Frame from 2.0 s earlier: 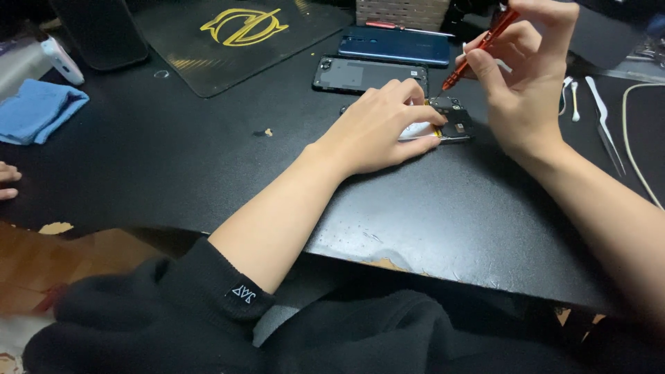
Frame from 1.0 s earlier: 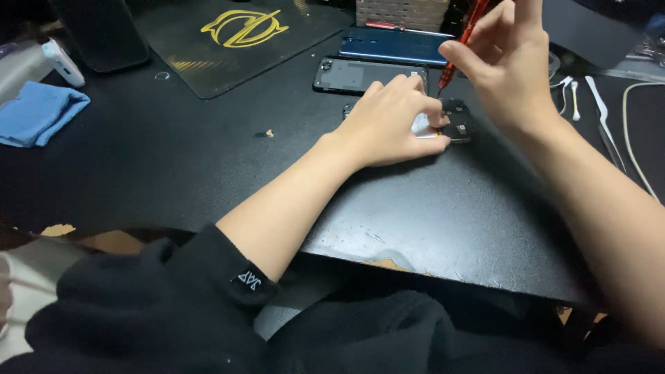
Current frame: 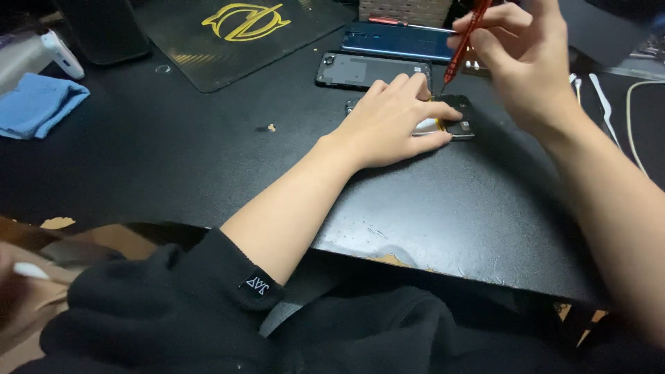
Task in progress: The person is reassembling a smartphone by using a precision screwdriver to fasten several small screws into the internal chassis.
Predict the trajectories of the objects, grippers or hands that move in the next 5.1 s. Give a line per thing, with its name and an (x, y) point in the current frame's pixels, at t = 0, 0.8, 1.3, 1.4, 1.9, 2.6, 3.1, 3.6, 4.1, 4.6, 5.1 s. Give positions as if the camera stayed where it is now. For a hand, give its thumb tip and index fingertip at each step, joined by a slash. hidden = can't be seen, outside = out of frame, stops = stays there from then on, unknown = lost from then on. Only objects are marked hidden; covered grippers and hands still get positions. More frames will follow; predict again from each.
right hand: (473, 32)/outside (470, 36)/outside (453, 35)/outside (451, 36)/outside (464, 36)/outside (461, 36)/outside (455, 39)/outside (449, 41)/outside (465, 44)/outside (452, 44)/outside (443, 43)/outside

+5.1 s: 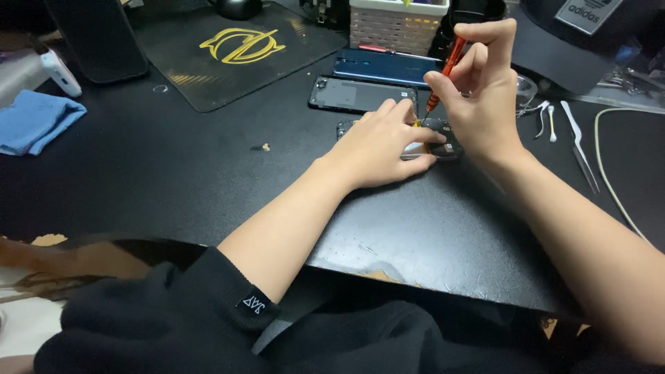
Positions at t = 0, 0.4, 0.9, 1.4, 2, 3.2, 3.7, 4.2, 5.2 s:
red precision screwdriver: (446, 73) (455, 71) (447, 68) (588, 49) (578, 56) (568, 55) (500, 74) stops
left hand: (434, 160)/(443, 142) (435, 159)/(445, 141) (435, 159)/(444, 141) (434, 158)/(445, 141) (433, 160)/(444, 141) (434, 160)/(438, 142) (436, 162)/(428, 143) stops
right hand: (428, 72)/(462, 35) (451, 77)/(477, 36) (437, 71)/(463, 30) (616, 25)/(599, 39) (585, 50)/(639, 20) (582, 39)/(593, 46) (502, 65)/(539, 40) (497, 69)/(531, 44) (496, 69)/(530, 46)

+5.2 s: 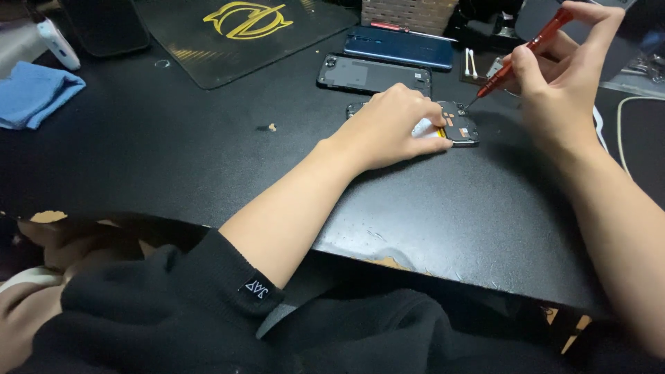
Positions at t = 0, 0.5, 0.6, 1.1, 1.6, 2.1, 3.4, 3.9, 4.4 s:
red precision screwdriver: (521, 56) (521, 57) (520, 57) (520, 59) (501, 53) (491, 53) (502, 56) (498, 52) (500, 49)
right hand: (520, 48)/(562, 22) (518, 49)/(559, 23) (520, 48)/(558, 24) (518, 49)/(558, 24) (504, 54)/(527, 13) (488, 50)/(516, 5) (489, 51)/(533, 7) (495, 51)/(524, 5) (493, 47)/(528, 6)

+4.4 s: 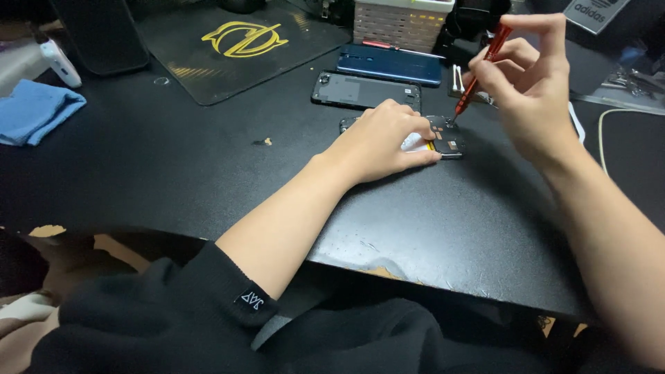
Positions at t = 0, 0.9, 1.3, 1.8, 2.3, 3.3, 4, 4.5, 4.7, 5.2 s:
red precision screwdriver: (482, 69) (474, 73) (479, 70) (479, 73) (477, 73) (478, 72) (483, 69) (481, 72) (479, 73) (570, 41)
right hand: (476, 66)/(505, 30) (461, 69)/(495, 31) (476, 72)/(501, 30) (470, 72)/(505, 33) (476, 73)/(500, 32) (464, 71)/(504, 29) (473, 74)/(512, 26) (477, 72)/(507, 31) (468, 73)/(506, 31) (580, 20)/(621, 14)

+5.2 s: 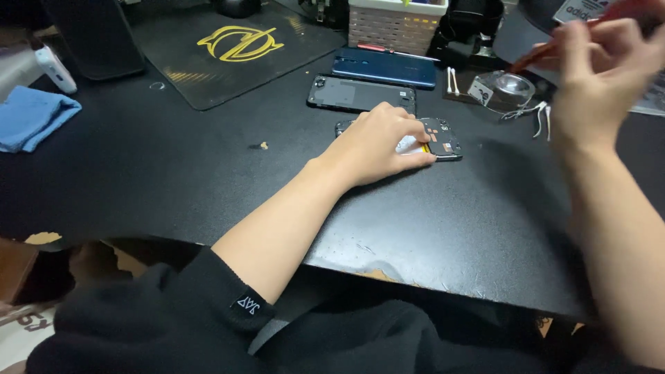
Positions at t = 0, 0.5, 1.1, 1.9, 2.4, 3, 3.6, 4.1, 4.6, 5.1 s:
red precision screwdriver: (563, 44) (613, 61) (582, 56) (585, 54) (531, 61) (505, 78) (508, 80) (506, 84) (504, 81) (488, 77)
left hand: (434, 160)/(426, 147) (434, 160)/(426, 145) (434, 159)/(428, 144) (433, 160)/(426, 145) (428, 157)/(428, 144) (429, 158)/(424, 140) (430, 158)/(413, 152) stops
right hand: (572, 24)/(613, 18) (635, 43)/(626, 47) (588, 46)/(618, 40) (593, 41)/(600, 52) (538, 49)/(583, 35) (507, 64)/(550, 45) (514, 66)/(555, 50) (507, 71)/(547, 54) (505, 69)/(544, 50) (485, 75)/(514, 36)

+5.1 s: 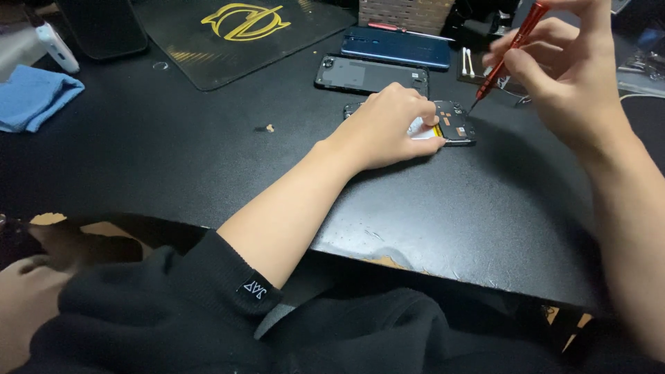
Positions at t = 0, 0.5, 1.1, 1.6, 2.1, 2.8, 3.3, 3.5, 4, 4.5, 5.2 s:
right hand: (504, 54)/(538, 11) (484, 52)/(538, 13) (475, 44)/(533, 10) (506, 35)/(544, 9) (503, 43)/(520, 5) (510, 42)/(536, 5) (505, 47)/(533, 10) (503, 48)/(538, 8) (499, 47)/(527, 9) (488, 50)/(534, 9) (504, 50)/(541, 12)

